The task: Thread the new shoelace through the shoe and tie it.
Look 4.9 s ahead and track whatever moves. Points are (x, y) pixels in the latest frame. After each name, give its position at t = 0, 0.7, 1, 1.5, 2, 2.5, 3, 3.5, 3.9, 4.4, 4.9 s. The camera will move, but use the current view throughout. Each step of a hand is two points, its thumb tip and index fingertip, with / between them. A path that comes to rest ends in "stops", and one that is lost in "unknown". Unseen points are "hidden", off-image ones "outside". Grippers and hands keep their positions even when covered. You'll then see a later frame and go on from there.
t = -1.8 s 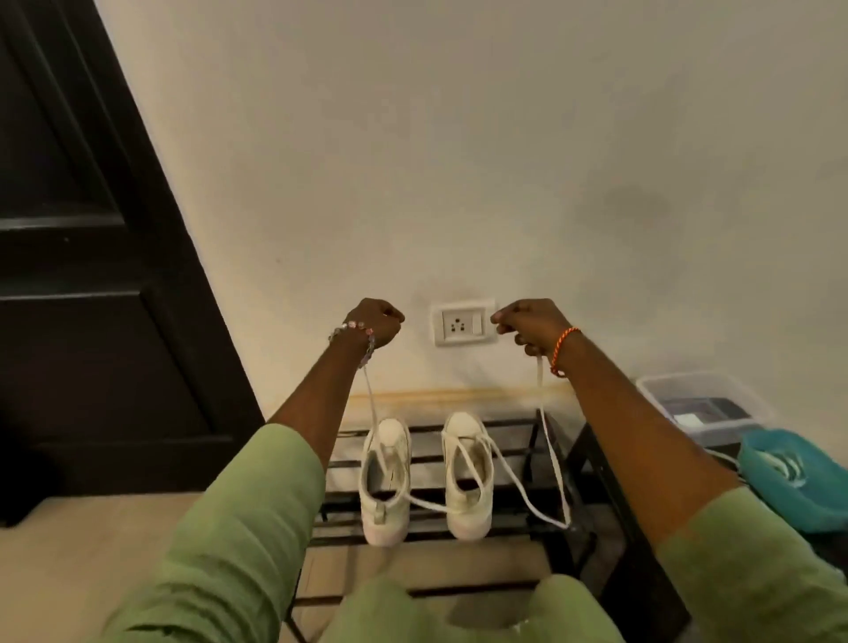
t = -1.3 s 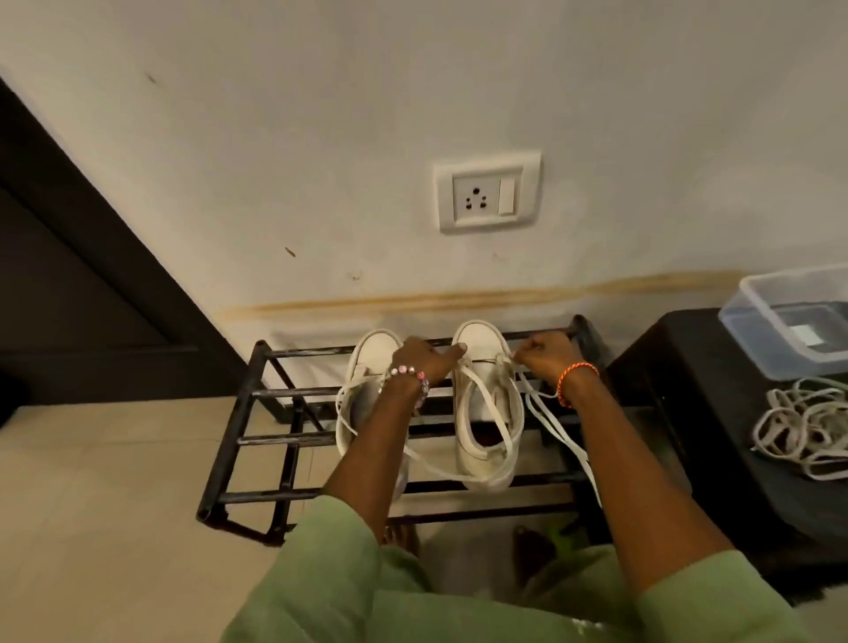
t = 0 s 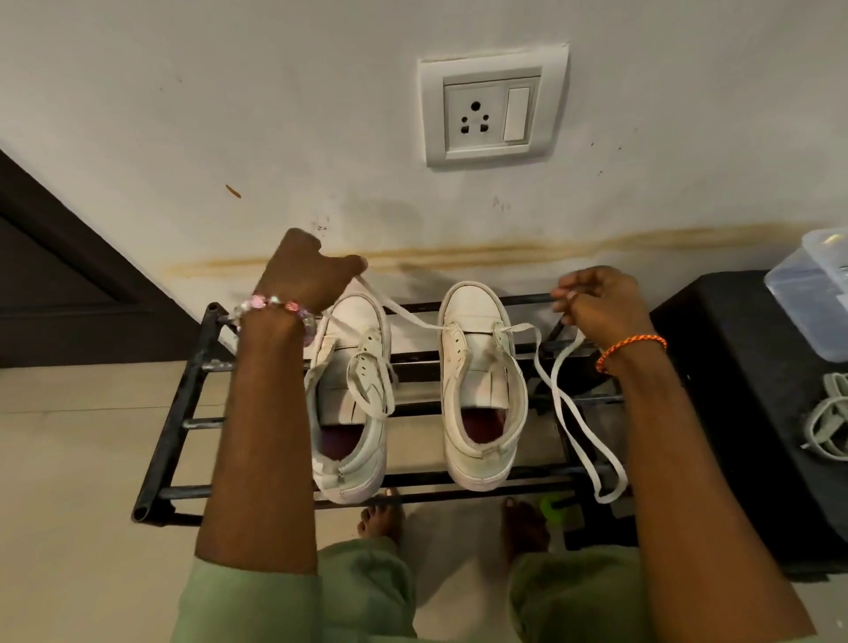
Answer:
white flat shoelace: (484, 331) (489, 338) (478, 334) (475, 338) (472, 338) (471, 338) (447, 334) (466, 341) (463, 341) (445, 342) (457, 339)
left hand: (369, 262)/(337, 260) (450, 348)/(451, 333) (449, 342)/(446, 334) (451, 345)/(445, 335) (448, 347)/(438, 335) (452, 335)/(449, 329) (405, 229)/(396, 221) (462, 335)/(455, 335) (447, 334)/(442, 332) (413, 270)/(420, 278) (454, 332)/(450, 337)
right hand: (572, 295)/(564, 282) (488, 314)/(483, 313) (488, 322)/(478, 320) (474, 339)/(474, 344) (471, 343)/(459, 340) (466, 343)/(461, 332) (488, 352)/(503, 337) (488, 351)/(501, 342) (488, 353)/(499, 348) stops

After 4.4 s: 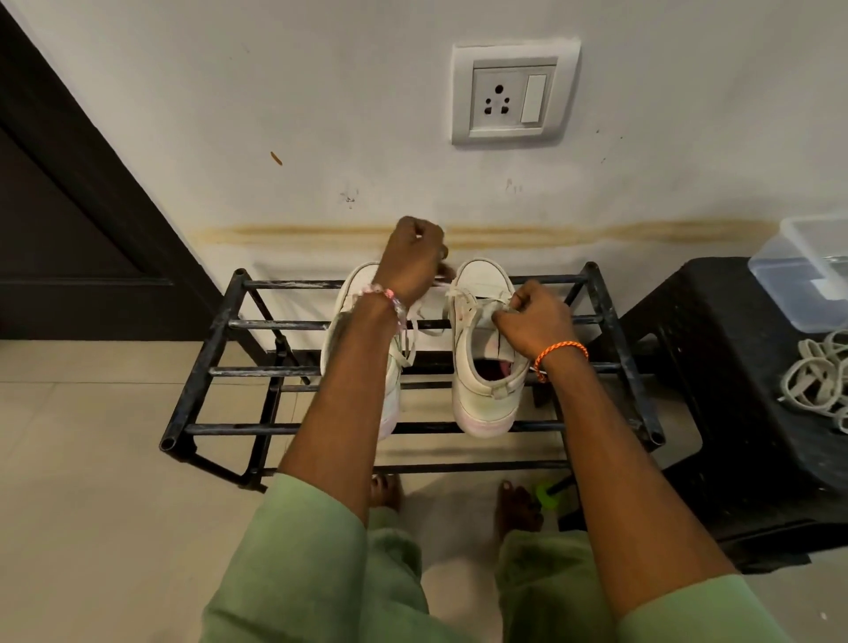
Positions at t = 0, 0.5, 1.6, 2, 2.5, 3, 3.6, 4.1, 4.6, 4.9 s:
white flat shoelace: (461, 294) (470, 300) (470, 298) (455, 300) (464, 298) (474, 301) (461, 300) (461, 300) (454, 260) (470, 284)
left hand: (437, 228)/(442, 235) (468, 293)/(463, 299) (468, 280)/(469, 285) (453, 243)/(435, 248) (461, 265)/(460, 274) (468, 297)/(457, 305) (445, 309)/(449, 311) (455, 296)/(448, 293) (444, 206)/(459, 214) (399, 241)/(402, 260)
right hand: (496, 312)/(507, 307) (497, 314)/(507, 309) (497, 313)/(505, 306) (496, 315)/(507, 307) (499, 314)/(511, 309) (504, 308)/(512, 305) (509, 305)/(514, 306) (511, 280)/(507, 290) (461, 251)/(437, 264) (539, 227)/(513, 231)

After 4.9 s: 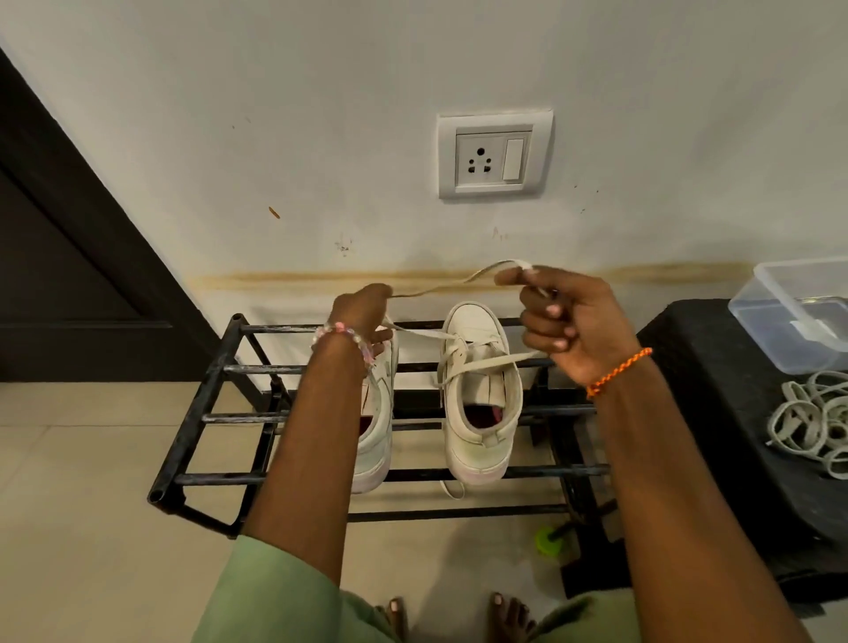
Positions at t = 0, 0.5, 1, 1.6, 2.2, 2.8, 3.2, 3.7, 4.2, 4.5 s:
white flat shoelace: (457, 331) (462, 344) (450, 325) (482, 323) (483, 341) (494, 341) (497, 344) (496, 341) (510, 346) (496, 348)
left hand: (389, 289)/(393, 307) (432, 255)/(433, 300) (293, 284)/(317, 302) (503, 316)/(494, 264) (475, 334)/(475, 331) (487, 335)/(483, 334) (489, 338)/(489, 335) (508, 348)/(485, 329) (503, 344)/(462, 350) (498, 356)/(468, 359)
right hand: (519, 279)/(495, 284) (505, 284)/(525, 313) (534, 336)/(532, 335) (504, 330)/(498, 317) (480, 358)/(491, 358) (515, 353)/(503, 351) (512, 355)/(500, 350) (521, 329)/(517, 328) (534, 298)/(522, 300) (506, 348)/(502, 349)

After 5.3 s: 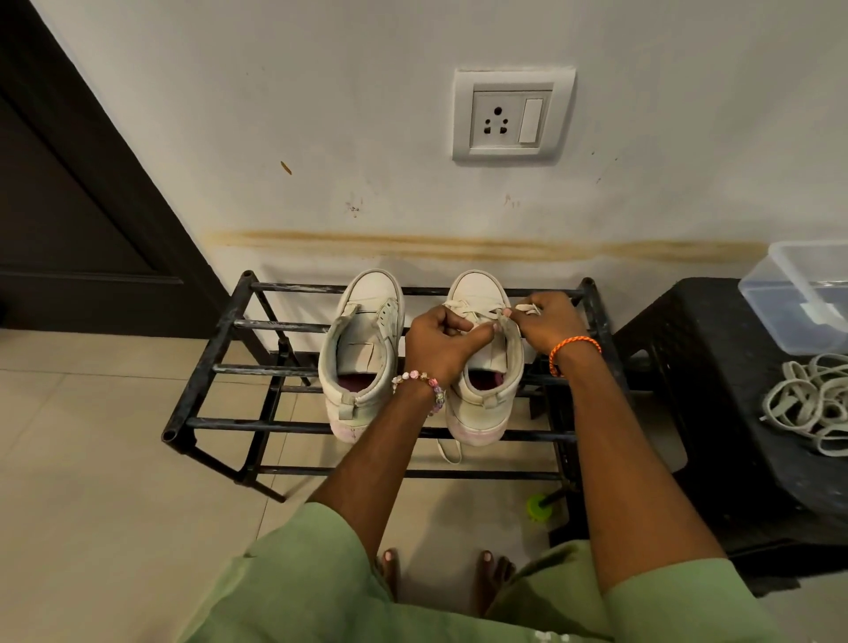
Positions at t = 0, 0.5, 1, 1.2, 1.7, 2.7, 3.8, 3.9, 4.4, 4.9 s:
white flat shoelace: (501, 312) (508, 304) (497, 310) (497, 310) (505, 310) (513, 324) (519, 329) (518, 328) (492, 311) (484, 317)
left hand: (494, 325)/(470, 330) (496, 324)/(472, 330) (490, 338)/(477, 333) (489, 339)/(478, 334) (491, 338)/(479, 336) (465, 312)/(457, 319) (451, 314)/(459, 312) (456, 317)/(462, 315) (464, 326)/(460, 319) (463, 330)/(459, 320)
right hand: (503, 309)/(509, 314) (534, 253)/(537, 259) (494, 305)/(502, 312) (504, 305)/(508, 315) (520, 270)/(531, 278) (501, 311)/(507, 317) (551, 283)/(522, 291) (533, 284)/(513, 285) (504, 297)/(494, 294) (483, 324)/(479, 319)

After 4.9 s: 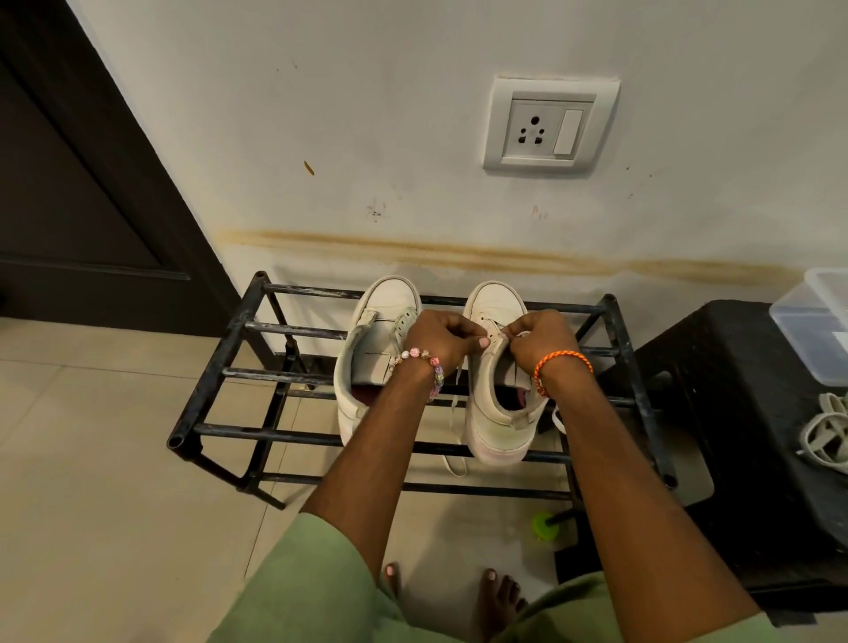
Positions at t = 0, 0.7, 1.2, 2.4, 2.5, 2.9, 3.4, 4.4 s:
white flat shoelace: (506, 331) (502, 327) (488, 297) (490, 328) (494, 331) (496, 321) (502, 330) (495, 329)
left hand: (486, 344)/(481, 333) (475, 324)/(477, 329) (428, 213)/(436, 207) (490, 309)/(487, 304) (492, 332)/(489, 334) (502, 289)/(504, 290) (490, 336)/(490, 341) (494, 323)/(486, 341)
right hand: (506, 338)/(501, 333) (502, 344)/(510, 318) (519, 339)/(535, 333) (515, 340)/(530, 336) stops

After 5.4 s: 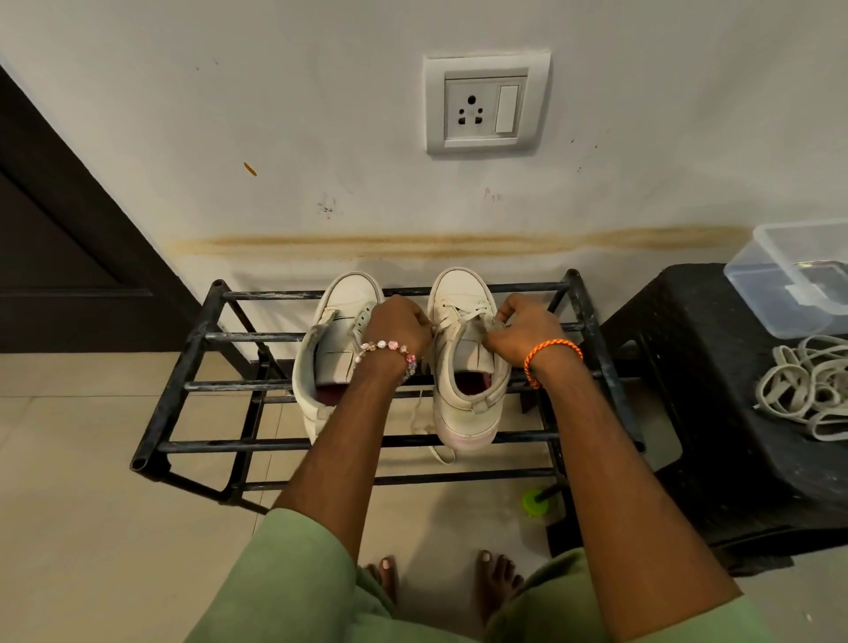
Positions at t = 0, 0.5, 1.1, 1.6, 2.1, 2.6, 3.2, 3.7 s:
white flat shoelace: (448, 317) (444, 283) (465, 313) (455, 304) (457, 305) (451, 303) (450, 297) (479, 299)
left hand: (428, 324)/(429, 329) (452, 241)/(458, 231) (480, 207)/(467, 285) (337, 241)/(332, 257) (441, 259)/(443, 274) (465, 263)/(468, 276) (415, 250)/(418, 260) (476, 287)/(478, 288)
right hand: (477, 330)/(492, 320) (430, 294)/(422, 282) (485, 208)/(483, 258) (530, 311)/(523, 309) (490, 285)/(496, 287) (465, 306)/(463, 265) (499, 280)/(485, 263) (486, 276)/(488, 277)

